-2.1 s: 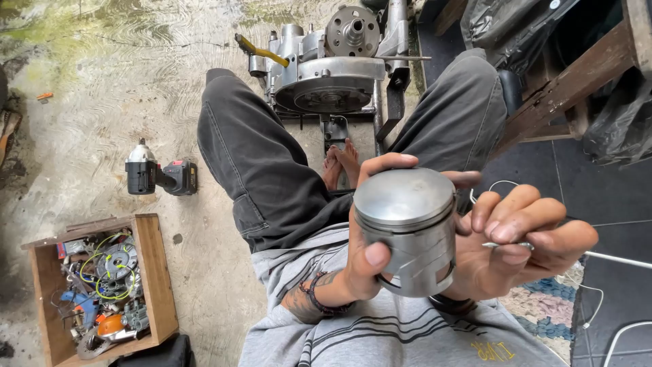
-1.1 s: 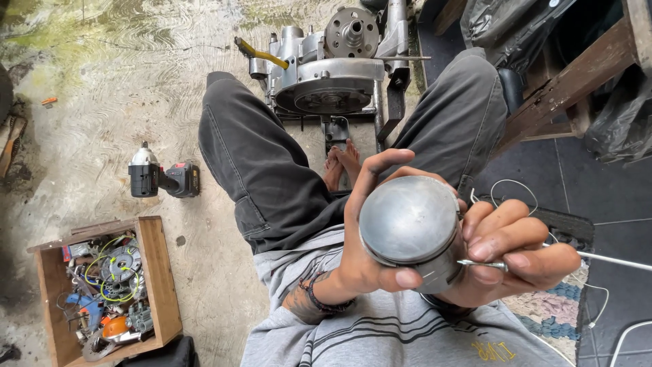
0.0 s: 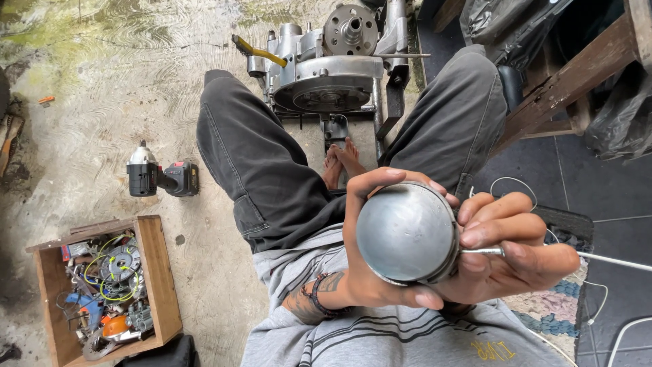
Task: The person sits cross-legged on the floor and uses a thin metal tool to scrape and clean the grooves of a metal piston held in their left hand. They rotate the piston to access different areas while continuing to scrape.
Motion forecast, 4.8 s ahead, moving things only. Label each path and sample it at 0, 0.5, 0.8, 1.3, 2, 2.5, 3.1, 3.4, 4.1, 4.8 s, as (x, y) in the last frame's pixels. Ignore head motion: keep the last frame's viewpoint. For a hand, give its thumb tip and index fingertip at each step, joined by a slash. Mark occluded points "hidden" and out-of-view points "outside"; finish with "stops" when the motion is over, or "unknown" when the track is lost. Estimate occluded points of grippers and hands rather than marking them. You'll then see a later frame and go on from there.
metal piston: (407, 232) (406, 229) (403, 227) (402, 229) (397, 214) (385, 202) (395, 228) (386, 232) (378, 223) (382, 218)
thin metal scraping tool: (481, 251) (467, 248) (467, 246) (450, 263) (456, 238) (437, 228) (473, 239) (446, 253) (431, 250) (435, 242)
left hand: (429, 307)/(396, 178) (430, 297)/(395, 187) (426, 293)/(393, 185) (425, 292)/(389, 190) (417, 279)/(384, 170) (406, 259)/(370, 164) (385, 282)/(395, 174) (380, 274)/(387, 186) (390, 258)/(373, 180) (397, 254)/(381, 176)
right hand: (471, 251)/(512, 257) (473, 246)/(493, 246) (474, 247)/(497, 247) (454, 263)/(478, 264) (457, 234)/(489, 243) (440, 225)/(465, 233) (483, 242)/(494, 228) (455, 255)/(473, 250) (436, 247)/(454, 247) (444, 238)/(462, 242)

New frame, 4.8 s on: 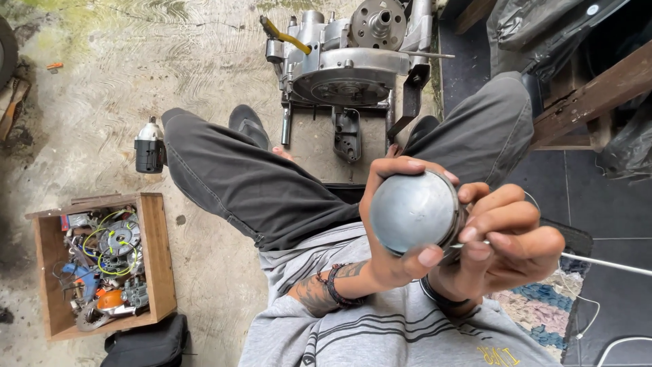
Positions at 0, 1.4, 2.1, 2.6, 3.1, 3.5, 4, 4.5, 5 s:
metal piston: (418, 214) (395, 217) (394, 250) (390, 247) (400, 253) (405, 257) (402, 261) (403, 262) (406, 266)
thin metal scraping tool: (470, 244) (454, 224) (453, 258) (451, 259) (467, 267) (472, 266) (471, 254) (467, 270) (473, 258)
left hand: (435, 252)/(417, 171) (394, 253)/(372, 172) (366, 285)/(385, 210) (351, 274)/(383, 207) (365, 277)/(411, 212) (375, 280)/(417, 214) (370, 283)/(418, 222) (369, 282)/(425, 224) (376, 287)/(430, 229)
right hand: (480, 240)/(498, 246) (465, 221)/(478, 224) (461, 256)/(481, 257) (463, 260)/(480, 255) (474, 272)/(502, 270) (475, 269)/(505, 267) (480, 255)/(496, 249) (474, 267)/(494, 262) (486, 259)/(500, 253)

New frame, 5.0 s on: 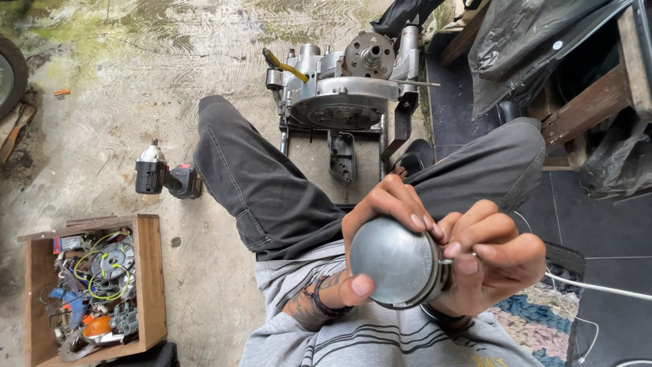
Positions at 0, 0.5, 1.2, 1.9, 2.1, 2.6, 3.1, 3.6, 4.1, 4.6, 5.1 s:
metal piston: (396, 262) (396, 264) (391, 251) (390, 260) (388, 258) (391, 266) (392, 266) (382, 271) (380, 296) (388, 318) (380, 306)
thin metal scraping tool: (457, 258) (456, 279) (441, 277) (447, 281) (445, 261) (449, 272) (452, 280) (439, 260) (443, 286) (448, 281) (443, 300)
left hand: (370, 280)/(417, 229) (370, 279)/(418, 231) (364, 258)/(409, 215) (360, 264)/(413, 227) (357, 263)/(408, 221) (358, 273)/(404, 222) (347, 255)/(380, 224) (337, 280)/(377, 234) (342, 295)/(373, 267) (345, 329)/(385, 306) (339, 313)/(380, 288)
right hand: (469, 258)/(481, 252) (458, 278)/(481, 277) (448, 278)/(463, 276) (452, 284)/(470, 280) (452, 258)/(469, 259) (456, 271)/(475, 270) (459, 282)/(480, 281) (448, 256)/(465, 260) (450, 287)/(468, 285) (458, 282)/(474, 278) (451, 301)/(467, 299)

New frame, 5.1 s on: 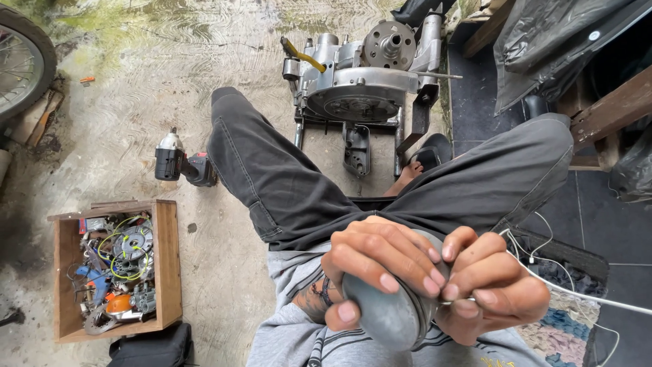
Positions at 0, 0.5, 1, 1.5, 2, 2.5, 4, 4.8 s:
metal piston: (392, 304) (397, 259) (401, 234) (405, 232) (397, 229) (398, 237) (404, 226) (397, 230)
thin metal scraping tool: (457, 301) (455, 278) (455, 245) (457, 249) (434, 269) (452, 242) (456, 249) (445, 253)
left hand: (350, 308)/(392, 285) (366, 253)/(407, 223) (371, 213)/(415, 202) (375, 217)/(420, 194) (368, 214)/(409, 194) (368, 224)/(421, 158) (366, 208)/(402, 184) (380, 226)/(405, 190)
right hand: (466, 302)/(483, 301) (463, 282)/(486, 279) (465, 239)/(481, 248) (461, 248)/(486, 251) (434, 270)/(457, 276) (456, 238)/(477, 248) (459, 247)/(485, 251) (453, 252)/(463, 249)

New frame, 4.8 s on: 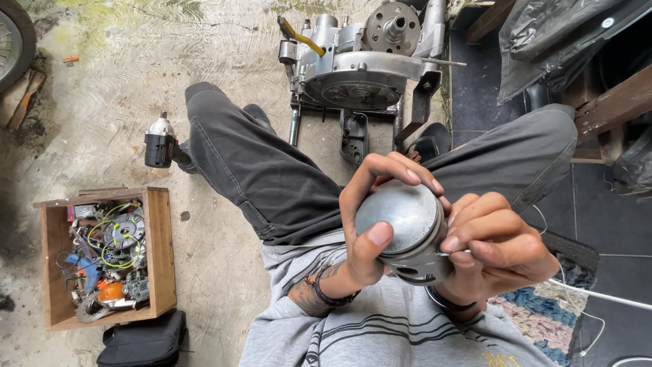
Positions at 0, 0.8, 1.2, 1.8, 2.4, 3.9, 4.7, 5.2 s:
metal piston: (404, 229) (402, 223) (411, 242) (412, 245) (416, 238) (423, 226) (422, 224) (424, 237)
thin metal scraping tool: (453, 253) (453, 238) (475, 253) (470, 257) (464, 250) (475, 240) (475, 238) (481, 252)
left hand: (388, 226)/(413, 186) (389, 220)/(412, 182) (385, 233)/(422, 207) (389, 238)/(430, 214) (392, 234)/(423, 208) (432, 256)/(420, 183) (423, 253)/(418, 180) (416, 269)/(424, 187)
right hand: (462, 253)/(473, 249) (462, 234)/(475, 235) (483, 255)/(517, 240) (471, 263)/(497, 256) (469, 250)/(489, 247) (479, 233)/(497, 241) (480, 232)/(499, 237) (482, 255)/(502, 251)

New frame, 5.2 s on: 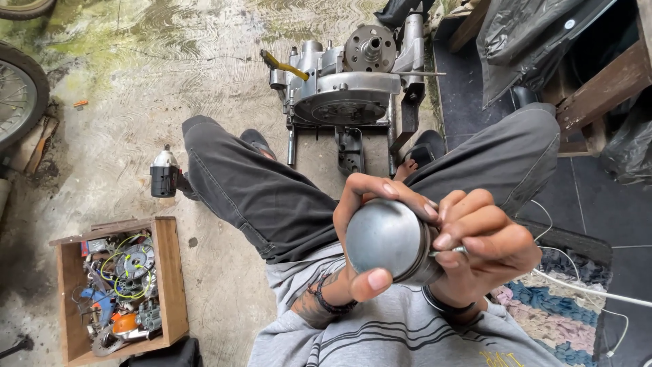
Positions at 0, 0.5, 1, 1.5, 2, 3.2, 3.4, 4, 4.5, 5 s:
metal piston: (392, 242) (391, 244) (391, 245) (386, 246) (388, 259) (386, 242) (386, 241) (383, 232) (388, 227) (389, 228)
thin metal scraping tool: (447, 252) (440, 257) (443, 247) (438, 257) (444, 260) (438, 255) (434, 262) (429, 253) (439, 237) (438, 239)
left hand: (386, 272)/(391, 196) (379, 274)/(390, 200) (379, 276)/(391, 200) (374, 279)/(387, 206) (375, 293)/(389, 221) (382, 273)/(383, 207) (385, 270)/(385, 205) (385, 254)/(380, 195) (394, 250)/(387, 191) (394, 250)/(385, 190)
right hand: (448, 254)/(467, 249) (445, 256)/(464, 252) (448, 241)/(469, 242) (442, 254)/(462, 253) (448, 258)/(468, 256) (444, 253)/(461, 253) (438, 261)/(455, 261) (433, 250)/(452, 255) (441, 230)/(460, 236) (440, 234)/(458, 239)

